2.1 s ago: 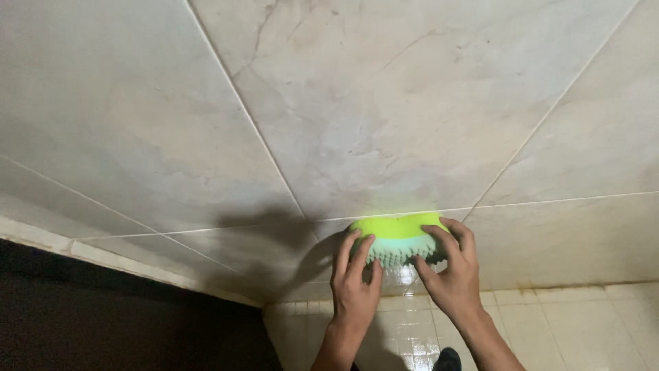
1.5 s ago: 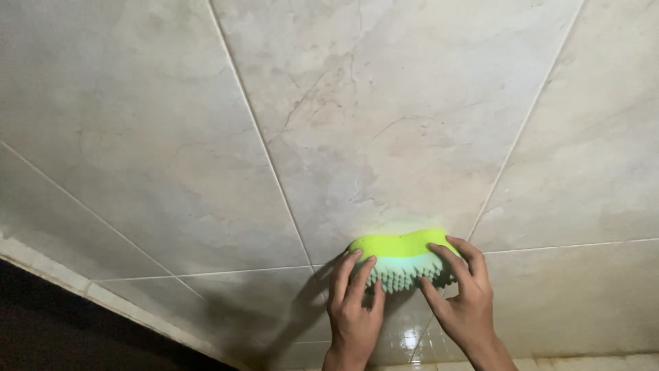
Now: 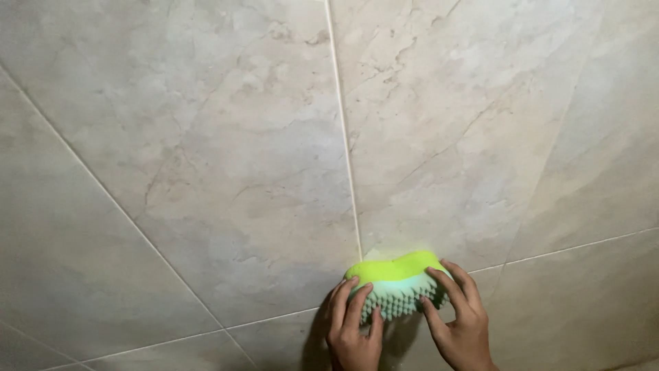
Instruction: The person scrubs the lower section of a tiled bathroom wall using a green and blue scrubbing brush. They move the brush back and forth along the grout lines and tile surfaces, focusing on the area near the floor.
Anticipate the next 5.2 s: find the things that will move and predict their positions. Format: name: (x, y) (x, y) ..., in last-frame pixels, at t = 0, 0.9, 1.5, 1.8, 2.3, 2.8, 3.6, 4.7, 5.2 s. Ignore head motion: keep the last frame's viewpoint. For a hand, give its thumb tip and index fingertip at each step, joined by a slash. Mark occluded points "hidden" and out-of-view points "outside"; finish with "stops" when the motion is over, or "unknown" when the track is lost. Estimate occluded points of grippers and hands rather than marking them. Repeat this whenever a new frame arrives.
green and blue sponge scrub brush: (396, 283) (377, 292) (317, 305) (292, 313) (309, 309) (358, 292) (403, 279) (332, 304) (299, 314)
left hand: (374, 313)/(367, 288) (354, 322)/(346, 299) (296, 338)/(289, 313) (271, 345)/(263, 317) (295, 345)/(282, 311) (351, 332)/(335, 291) (396, 315)/(385, 280) (321, 339)/(315, 303) (290, 350)/(284, 309)
right hand: (424, 300)/(430, 269) (401, 307)/(406, 268) (337, 320)/(344, 283) (311, 328)/(317, 291) (331, 324)/(331, 294) (382, 306)/(380, 274) (421, 304)/(414, 276) (347, 331)/(337, 300) (319, 339)/(303, 307)

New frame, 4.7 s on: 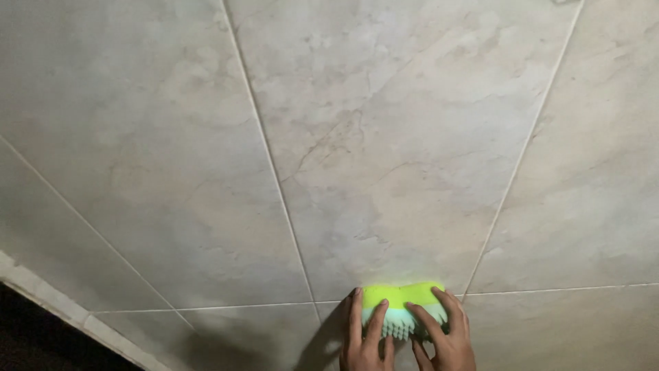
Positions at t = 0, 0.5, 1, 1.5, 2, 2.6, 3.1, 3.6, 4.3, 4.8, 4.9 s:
green and blue sponge scrub brush: (403, 307) (367, 311) (386, 309) (447, 308) (476, 309) (457, 310) (411, 315) (373, 315) (394, 318) (448, 314) (455, 315)
left hand: (387, 341)/(385, 303) (353, 344)/(351, 303) (371, 340)/(368, 299) (430, 341)/(428, 302) (459, 341)/(457, 300) (441, 344)/(440, 306) (394, 348)/(393, 311) (358, 346)/(355, 308) (378, 347)/(376, 310) (431, 344)/(427, 305) (438, 344)/(430, 302)
right hand: (415, 338)/(411, 305) (385, 340)/(375, 306) (405, 338)/(396, 307) (469, 335)/(458, 302) (498, 333)/(490, 306) (477, 336)/(469, 307) (429, 340)/(422, 312) (391, 337)/(383, 310) (420, 341)/(405, 310) (475, 336)/(462, 309) (481, 337)/(467, 307)

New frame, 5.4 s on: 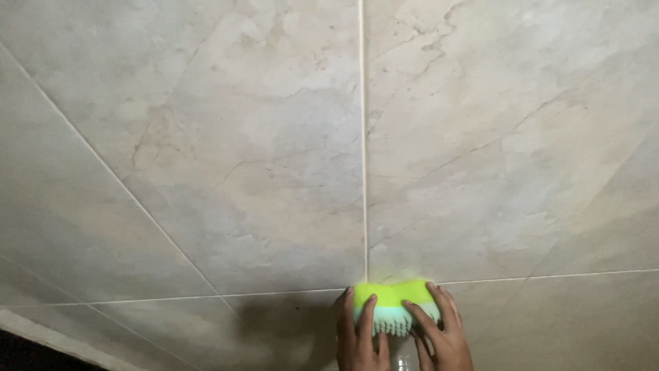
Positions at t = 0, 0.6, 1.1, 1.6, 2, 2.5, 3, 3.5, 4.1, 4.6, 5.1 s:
green and blue sponge scrub brush: (393, 306) (377, 307) (324, 311) (293, 315) (293, 310) (340, 310) (378, 306) (395, 307) (348, 307) (304, 311) (259, 313)
left hand: (380, 335)/(373, 298) (362, 338)/(356, 297) (308, 339)/(302, 305) (276, 342)/(271, 306) (278, 341)/(272, 307) (321, 339)/(322, 305) (359, 337)/(358, 300) (376, 334)/(375, 300) (329, 337)/(327, 302) (286, 339)/(284, 305) (245, 341)/(242, 307)
right hand: (415, 330)/(407, 303) (394, 331)/(390, 302) (339, 336)/(334, 307) (308, 340)/(305, 306) (304, 336)/(302, 302) (354, 333)/(349, 301) (391, 329)/(388, 300) (410, 329)/(406, 300) (362, 330)/(355, 301) (320, 333)/(312, 304) (273, 334)/(263, 304)

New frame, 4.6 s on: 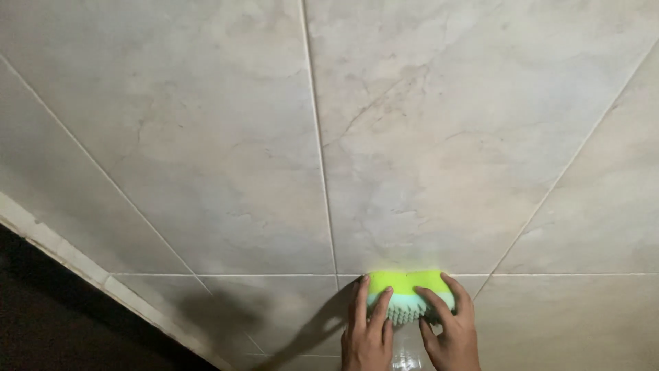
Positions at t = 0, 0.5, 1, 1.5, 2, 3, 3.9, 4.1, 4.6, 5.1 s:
green and blue sponge scrub brush: (408, 296) (357, 295) (363, 296) (418, 295) (481, 295) (491, 293) (382, 290) (370, 288) (379, 287) (432, 287)
left hand: (389, 323)/(389, 289) (340, 323)/(338, 288) (344, 322)/(344, 289) (397, 323)/(399, 289) (456, 322)/(462, 288) (465, 318)/(472, 287) (360, 314)/(362, 283) (351, 316)/(349, 283) (365, 315)/(356, 281) (413, 313)/(409, 279)
right hand: (423, 320)/(419, 289) (371, 318)/(365, 287) (378, 320)/(371, 287) (434, 317)/(430, 288) (496, 317)/(497, 288) (506, 316)/(505, 287) (398, 311)/(395, 283) (387, 310)/(384, 281) (394, 310)/(391, 280) (448, 308)/(447, 279)

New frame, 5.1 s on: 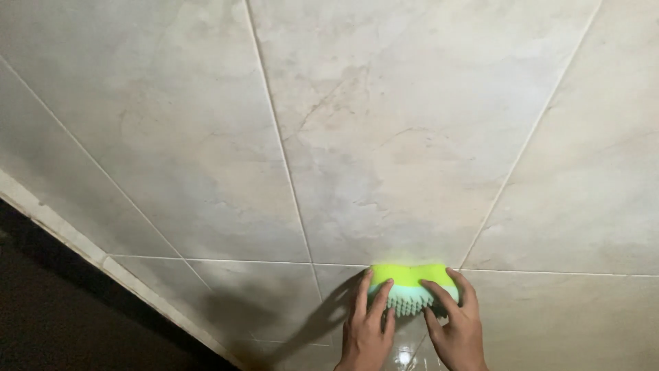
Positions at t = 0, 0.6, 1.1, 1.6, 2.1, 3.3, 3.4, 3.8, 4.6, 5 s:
green and blue sponge scrub brush: (411, 289) (463, 291) (469, 296) (424, 290) (379, 290) (417, 288) (429, 289) (470, 289) (457, 289) (406, 288)
left hand: (391, 313)/(389, 280) (441, 314)/(440, 281) (446, 318)/(447, 286) (398, 309)/(401, 282) (355, 309)/(359, 282) (394, 308)/(395, 281) (405, 309)/(407, 281) (445, 309)/(447, 280) (435, 309)/(437, 281) (385, 309)/(388, 281)
right hand: (425, 310)/(425, 282) (476, 313)/(477, 285) (485, 318)/(484, 289) (438, 309)/(438, 284) (395, 310)/(392, 283) (434, 309)/(433, 282) (445, 309)/(444, 282) (486, 309)/(488, 284) (474, 308)/(473, 282) (422, 308)/(420, 282)

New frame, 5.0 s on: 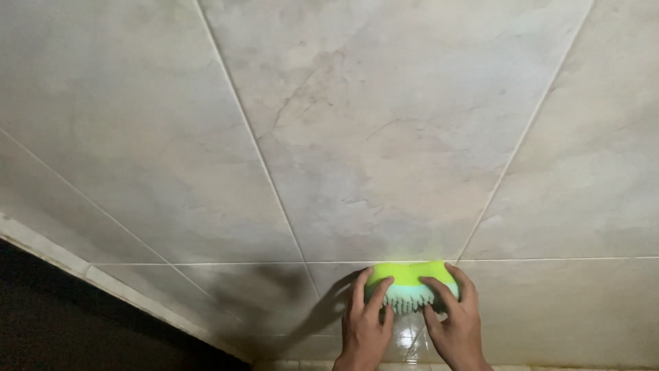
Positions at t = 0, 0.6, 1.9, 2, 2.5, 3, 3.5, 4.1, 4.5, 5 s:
green and blue sponge scrub brush: (410, 285) (370, 290) (484, 269) (488, 268) (506, 272) (458, 266) (392, 266) (369, 270) (415, 274) (459, 277)
left hand: (389, 308)/(390, 279) (350, 314)/(349, 283) (461, 299)/(472, 262) (464, 299)/(475, 262) (485, 299)/(496, 265) (438, 291)/(445, 258) (375, 294)/(373, 260) (354, 298)/(348, 262) (391, 302)/(398, 268) (435, 305)/(443, 270)
right hand: (427, 305)/(424, 278) (385, 309)/(383, 284) (495, 297)/(512, 259) (499, 297)/(516, 260) (517, 298)/(545, 259) (469, 288)/(488, 252) (402, 288)/(411, 254) (381, 294)/(386, 261) (427, 299)/(433, 263) (475, 302)/(482, 269)

